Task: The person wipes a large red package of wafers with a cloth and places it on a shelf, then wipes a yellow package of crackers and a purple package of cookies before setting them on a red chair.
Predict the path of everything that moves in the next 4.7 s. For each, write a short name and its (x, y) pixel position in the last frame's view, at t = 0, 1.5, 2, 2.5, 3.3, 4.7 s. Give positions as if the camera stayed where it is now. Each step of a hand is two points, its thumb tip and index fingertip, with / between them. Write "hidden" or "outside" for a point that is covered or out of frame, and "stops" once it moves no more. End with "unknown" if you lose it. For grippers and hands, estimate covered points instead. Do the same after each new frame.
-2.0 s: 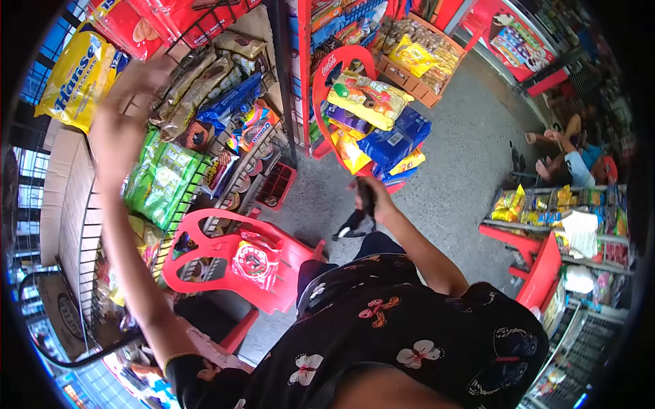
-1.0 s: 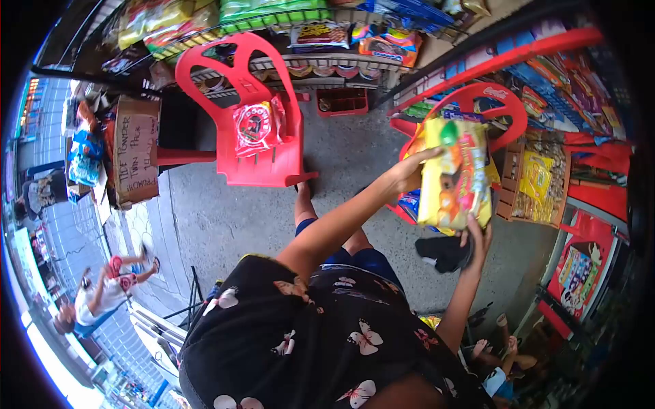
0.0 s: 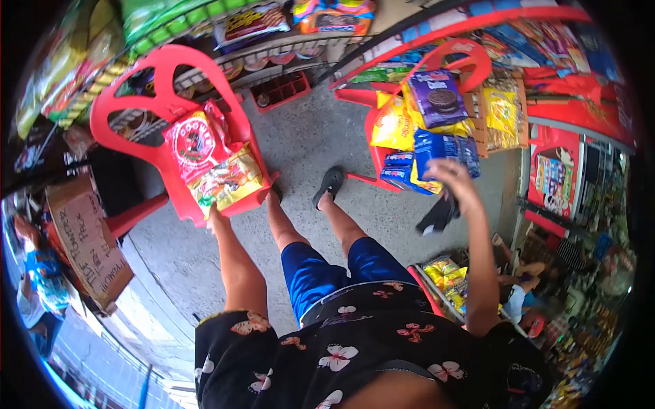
black cloth: (439, 214) (468, 247) (447, 222) (496, 252) (484, 204) (453, 131)
purple Choco Mucho cookies package: (438, 98) (468, 118) (482, 171) (442, 197) (403, 176) (377, 199)
left hand: (213, 199)/(212, 211) (461, 126)/(460, 118) (480, 190)/(476, 165) (418, 229)/(432, 190) (391, 214)/(385, 189) (390, 219)/(383, 181)
right hand: (434, 168)/(429, 166) (470, 216)/(468, 210) (483, 192)/(465, 179) (504, 215)/(488, 201) (526, 173)/(509, 159) (418, 163)/(404, 146)

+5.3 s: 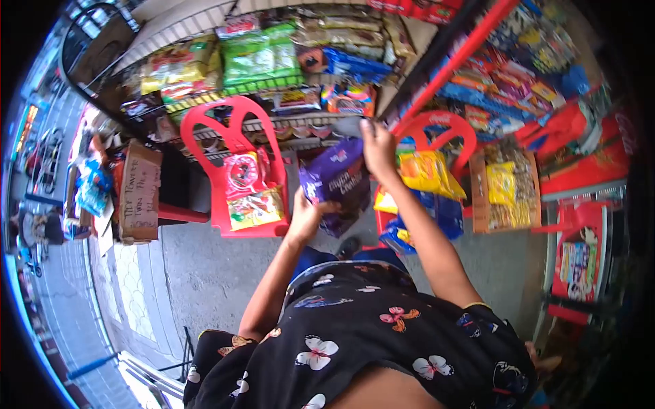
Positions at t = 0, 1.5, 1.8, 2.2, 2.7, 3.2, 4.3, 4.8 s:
black cloth: (351, 128) (215, 189) (194, 145) (212, 121) (235, 105) (209, 113) (321, 253) (390, 241)
purple Choco Mucho cookies package: (336, 184) (212, 143) (188, 135) (202, 144) (212, 147) (232, 169) stops
left hand: (337, 206)/(328, 181) (171, 148)/(168, 143) (175, 150)/(190, 143) (178, 149)/(190, 141) (193, 163)/(198, 157) (210, 178)/(216, 167) (229, 184)/(217, 171) (241, 177)/(232, 165)
right hand: (365, 120)/(361, 126) (205, 154)/(212, 135) (187, 184)/(172, 156) (214, 136)/(224, 122) (248, 102)/(245, 119) (208, 123)/(204, 111) (339, 224)/(333, 235) (422, 213)/(413, 215)

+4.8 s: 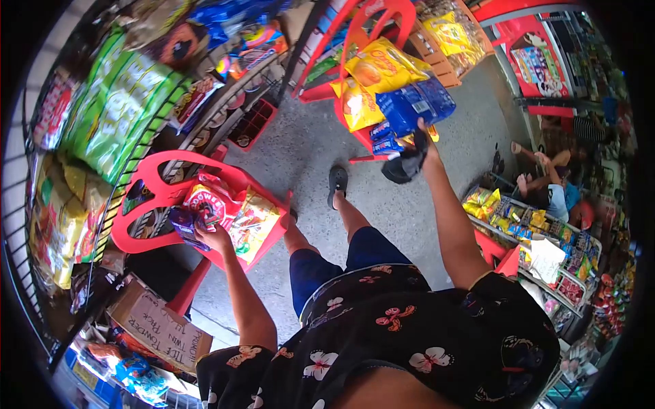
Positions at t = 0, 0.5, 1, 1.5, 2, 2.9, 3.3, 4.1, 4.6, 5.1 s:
black cloth: (405, 164) (455, 176) (468, 191) (470, 198) (470, 192) (461, 188) (455, 184) (465, 185) (471, 186) (357, 201)
large blue snack package: (416, 104) (452, 125) (467, 135) (472, 143) (474, 142) (451, 122) (422, 115) (383, 66) (384, 51) (379, 50)
yellow Rebisco crackers package: (428, 134) (428, 134) (428, 134) (414, 121) (426, 58) (402, 47) (402, 47) (442, 107) (461, 143) (322, 195)
left hand: (213, 224)/(194, 222) (311, 168)/(306, 157) (395, 145)/(391, 141) (405, 122)/(398, 122) (419, 64)/(413, 64) (415, 91)/(409, 81) (435, 129)/(417, 112) (392, 80)/(376, 67) (390, 52)/(377, 36) (310, 174)/(301, 180)
right hand: (420, 119)/(406, 122) (471, 140)/(459, 143) (483, 160)/(469, 157) (485, 170)/(471, 170) (486, 167)/(472, 166) (468, 161)/(458, 151) (465, 155)/(448, 136) (409, 56)/(412, 46) (476, 152)/(471, 152) (347, 208)/(330, 186)

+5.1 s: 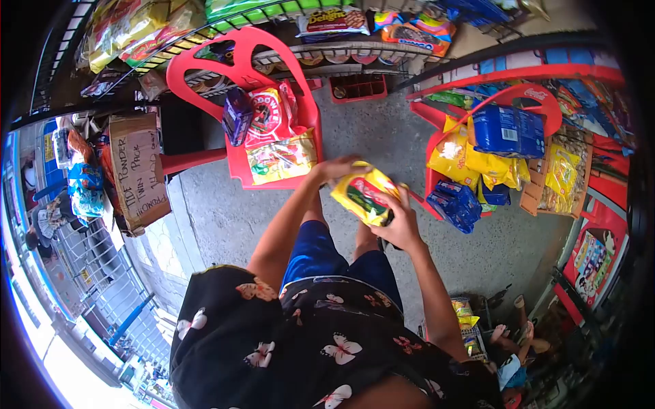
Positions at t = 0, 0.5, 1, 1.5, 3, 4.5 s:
black cloth: (388, 227) (335, 204) (308, 180) (398, 268) (484, 225) (299, 141)
pale yellow snack package: (281, 158) (281, 158) (280, 155) (385, 220) (479, 205) (458, 209)
yellow Rebisco crackers package: (365, 194) (247, 173) (239, 175) (253, 158) (248, 164) (248, 164)
blue cookies package: (456, 202) (456, 202) (456, 202) (456, 202) (370, 198) (255, 198)
left hand: (371, 169)/(359, 166) (229, 173)/(239, 168) (226, 176)/(234, 173) (267, 165)/(248, 156) (378, 209)/(368, 174) (240, 206)/(240, 194)
right hand: (375, 224)/(380, 194) (316, 186)/(323, 170) (294, 159)/(310, 154) (394, 244)/(398, 238) (498, 211)/(507, 216) (283, 123)/(289, 118)

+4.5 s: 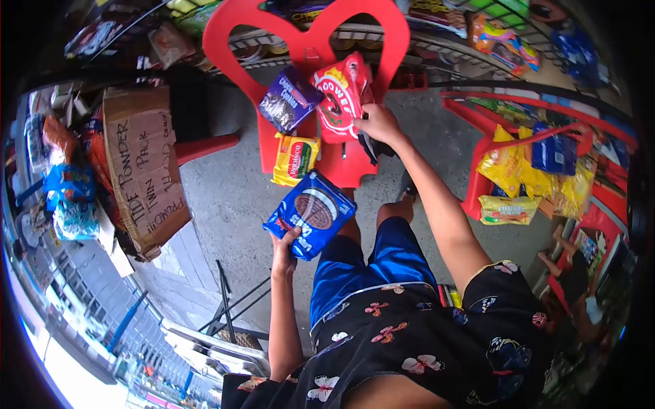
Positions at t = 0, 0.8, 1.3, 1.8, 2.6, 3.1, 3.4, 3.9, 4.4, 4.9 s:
black cloth: (374, 146) (583, 272) (565, 236) (491, 255) (391, 213) (387, 186) (387, 169) (345, 202) (297, 159) outside
purple Choco Mucho cookies package: (290, 99) (290, 99) (290, 99) (290, 99) (290, 99) (299, 112) (283, 115) stops
yellow Rebisco crackers package: (296, 160) (296, 160) (296, 160) (296, 160) (287, 170) (280, 171) stops
red Doowee snack package: (341, 97) (555, 253) (559, 219) (551, 214) stops
blue cookies package: (310, 215) (354, 193) (385, 221) (383, 212) (339, 155) (339, 155) (340, 154) (325, 174) (303, 191) (307, 128)
blue cookies package: hidden (389, 229) (423, 251) (438, 251) hidden hidden hidden (324, 313) stops
left hand: (297, 230)/(289, 211) (352, 211)/(341, 187) (387, 241)/(374, 218) (379, 234)/(373, 213) (288, 167)/(281, 161) (294, 110)/(280, 89) (337, 137)/(320, 130) (311, 191)/(328, 181) (322, 197)/(315, 166) (347, 181)/(319, 103)
right hand: (355, 122)/(359, 115) (568, 265)/(568, 259) (573, 222)/(585, 218) (509, 239)/(501, 237) (429, 175)/(399, 171) (424, 167)/(395, 152) (385, 165)/(383, 170) (318, 231)/(325, 198) (299, 179)/(288, 151) outside/(399, 2)

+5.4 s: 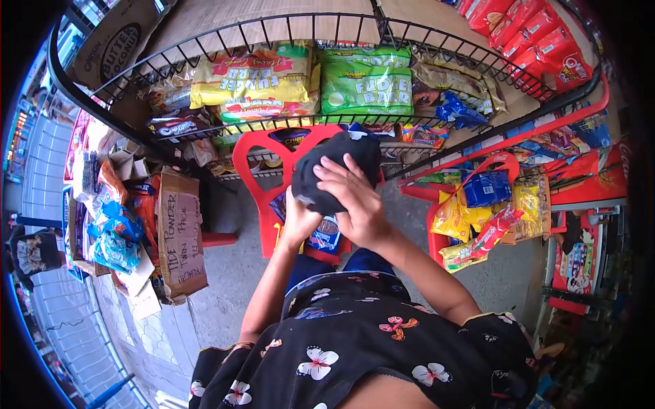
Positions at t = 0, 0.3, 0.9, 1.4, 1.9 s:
black cloth: (333, 169) (335, 175) (364, 140) (383, 137) (362, 156)
blue cookies package: (356, 134) (349, 142) (332, 184) (329, 180) (314, 164)
left hand: (336, 195)/(324, 162) (336, 199)/(323, 165) (330, 212)/(313, 179) (325, 212)/(310, 173) (299, 174)/(300, 157)
right hand: (343, 198)/(323, 182) (349, 198)/(331, 180) (376, 148)/(376, 138) (395, 147)/(394, 131) (352, 179)/(346, 153)

